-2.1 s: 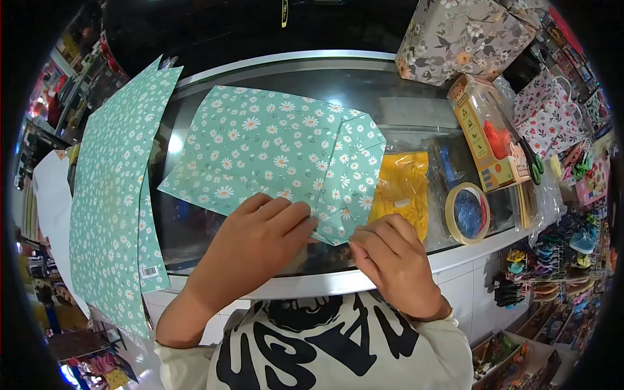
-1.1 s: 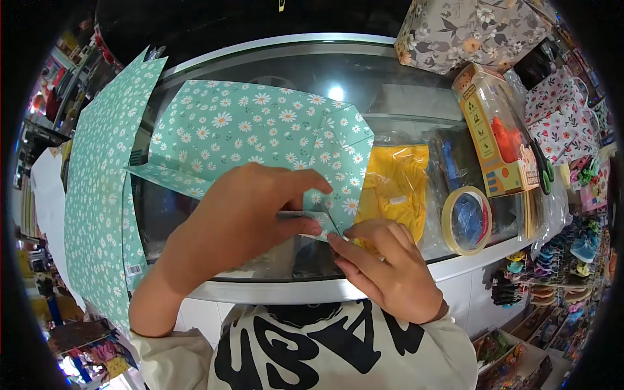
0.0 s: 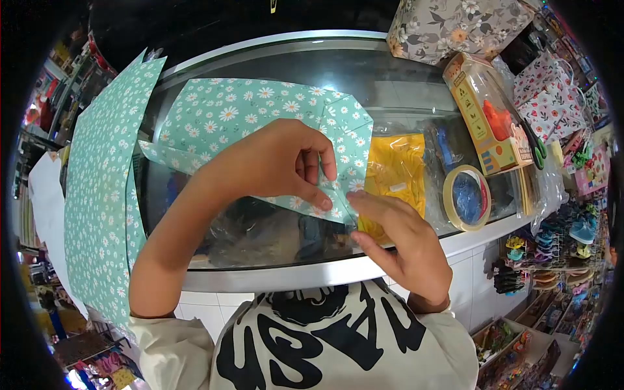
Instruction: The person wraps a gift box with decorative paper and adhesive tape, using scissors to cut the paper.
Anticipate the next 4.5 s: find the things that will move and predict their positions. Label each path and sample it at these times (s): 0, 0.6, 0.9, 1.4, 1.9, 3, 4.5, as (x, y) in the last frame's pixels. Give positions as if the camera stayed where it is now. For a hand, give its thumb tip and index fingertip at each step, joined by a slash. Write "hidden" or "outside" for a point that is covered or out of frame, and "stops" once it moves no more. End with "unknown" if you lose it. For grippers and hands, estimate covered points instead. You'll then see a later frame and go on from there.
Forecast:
folded green daisy-print paper bag: (263, 132) (260, 138) (263, 141) (254, 146) (265, 145) (262, 142) (268, 161)
left hand: (324, 210)/(324, 183) (323, 205)/(321, 183) (333, 249)/(324, 201) (333, 269)/(325, 201) (320, 277)/(293, 196) (244, 252)/(203, 166) (292, 302)/(260, 224)
right hand: (354, 240)/(354, 205) (353, 249)/(352, 224) (354, 248)/(351, 217) (335, 249)/(343, 213) (334, 255)/(345, 207) (343, 253)/(346, 206) (308, 287)/(337, 221)

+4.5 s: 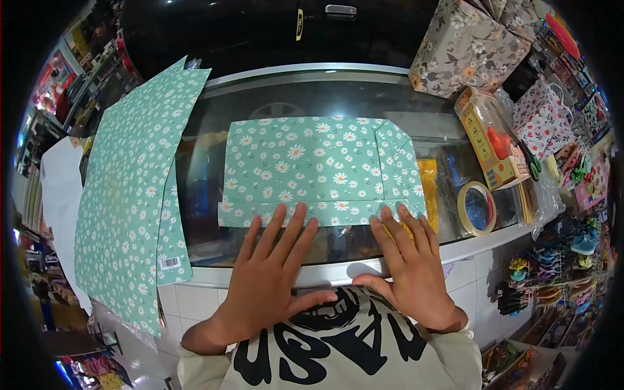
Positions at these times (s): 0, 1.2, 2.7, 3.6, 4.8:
folded green daisy-print paper bag: (322, 171) (319, 173) (339, 164) (376, 181) (346, 184)
left hand: (336, 296)/(311, 225) (291, 300)/(257, 223) (362, 299)/(342, 228) (313, 240)/(293, 189) (285, 269)/(284, 241)
right hand: (351, 282)/(376, 224) (263, 294)/(270, 222) (370, 281)/(385, 230) (374, 265)/(370, 227) (333, 258)/(320, 247)

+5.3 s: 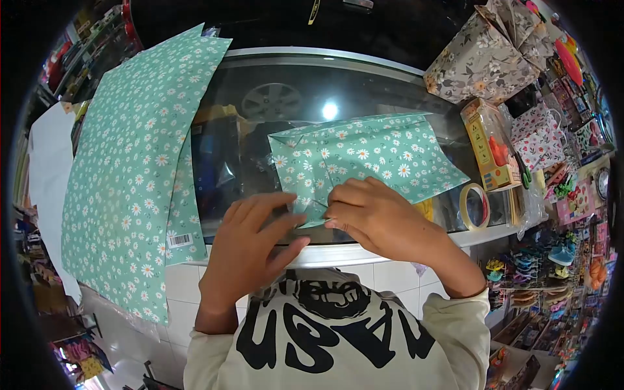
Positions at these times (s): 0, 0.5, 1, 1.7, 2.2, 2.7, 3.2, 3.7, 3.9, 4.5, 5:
folded green daisy-print paper bag: (361, 164) (347, 155) (342, 149) (346, 147) (347, 148) (348, 149) (348, 146) (342, 147) (344, 146) (341, 145) (339, 145)
left hand: (303, 238)/(301, 218) (292, 235)/(298, 216) (294, 236)/(296, 210) (295, 239)/(303, 222) (294, 240)/(309, 218) (293, 240)/(315, 211) (292, 241)/(301, 210) (289, 247)/(298, 218) (286, 247)/(299, 224) (282, 251)/(309, 226) (286, 245)/(305, 219)
right hand: (334, 232)/(331, 219) (325, 207)/(324, 198) (320, 204)/(322, 193) (340, 239)/(327, 210) (333, 269)/(320, 213) (359, 249)/(345, 200) (323, 218)/(324, 204) (315, 205)/(321, 200) (313, 207)/(319, 196) (316, 203)/(322, 193) (313, 199)/(323, 179)

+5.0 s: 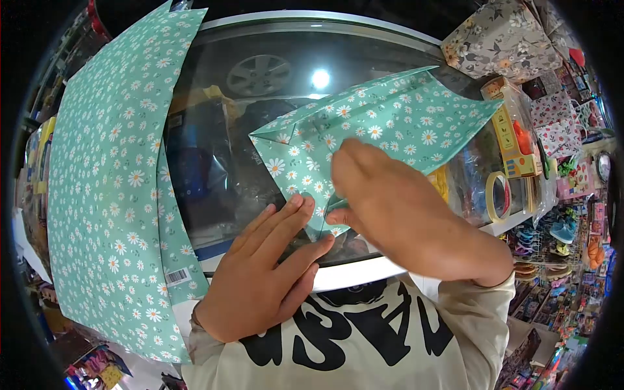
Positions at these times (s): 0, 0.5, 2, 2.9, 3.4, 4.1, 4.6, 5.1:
folded green daisy-print paper bag: (367, 138) (376, 139) (373, 145) (383, 143) (387, 143) (382, 139) (379, 142) (395, 158)
left hand: (307, 269)/(329, 238) (306, 267)/(331, 225) (331, 271)/(339, 214) (339, 272)/(338, 213) (337, 272)/(341, 211) (349, 293)/(343, 210) (350, 293)/(337, 211) (388, 288)/(373, 204)
right hand: (337, 211)/(350, 187) (339, 211)/(339, 187) (358, 272)/(342, 227) (387, 262)/(374, 206) (399, 249)/(395, 184) (424, 216)/(423, 152) (415, 216)/(411, 150) (402, 268)/(430, 190)

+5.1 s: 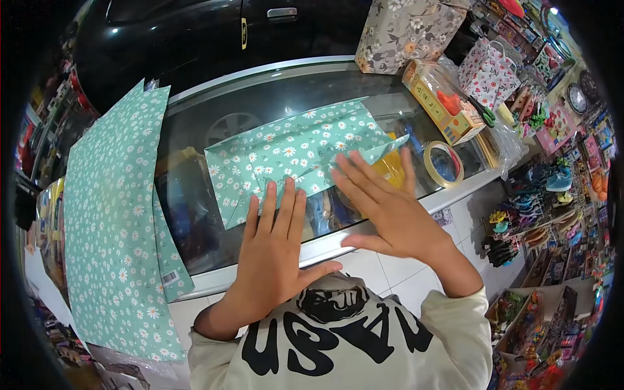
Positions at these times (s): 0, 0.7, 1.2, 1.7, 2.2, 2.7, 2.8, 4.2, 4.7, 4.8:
folded green daisy-print paper bag: (300, 156) (297, 157) (302, 157) (293, 159) (305, 153) (305, 153) (305, 153) (305, 153) (319, 147) (318, 146)
white paper sheet: (52, 297) (52, 297) (52, 297) (52, 297) (52, 297) (52, 297) (50, 301) (47, 237) stops
left hand: (338, 266)/(297, 195) (331, 265)/(299, 192) (330, 265)/(298, 193) (336, 266)/(295, 197) (302, 281)/(293, 252) (106, 357)/(84, 354) (99, 356)/(85, 348) (161, 340)/(125, 305) (335, 247)/(295, 189) (344, 251)/(293, 188)
right hand: (339, 242)/(338, 170) (369, 186)/(376, 143) (347, 211)/(346, 161) (358, 199)/(369, 149) (331, 225)/(333, 187) (335, 218)/(334, 185) (336, 216)/(333, 184) (331, 227)/(334, 192) (328, 226)/(324, 177) (317, 233)/(309, 183)

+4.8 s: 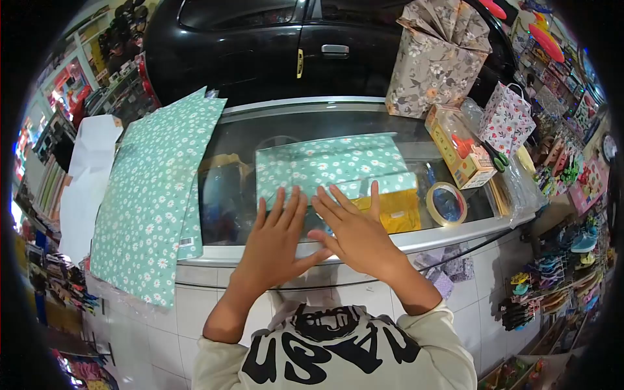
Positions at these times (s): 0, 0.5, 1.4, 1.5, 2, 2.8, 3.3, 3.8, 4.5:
folded green daisy-print paper bag: (333, 171) (323, 176) (317, 175) (322, 172) (333, 176) (331, 176) (320, 173) (327, 177) (319, 139)
left hand: (331, 258)/(302, 197) (307, 261)/(281, 198) (326, 267)/(299, 196) (333, 265)/(307, 198) (321, 257)/(293, 198) (279, 234)/(280, 194) (285, 237)/(283, 206) (277, 217)/(279, 193) (252, 207)/(246, 175)
right hand: (312, 237)/(316, 197) (360, 230)/(374, 189) (359, 236)/(377, 191) (331, 244)/(345, 192) (327, 248)/(339, 204) (357, 210)/(344, 183) (334, 239)/(343, 220) (370, 217)/(381, 209) (378, 223)/(389, 190)

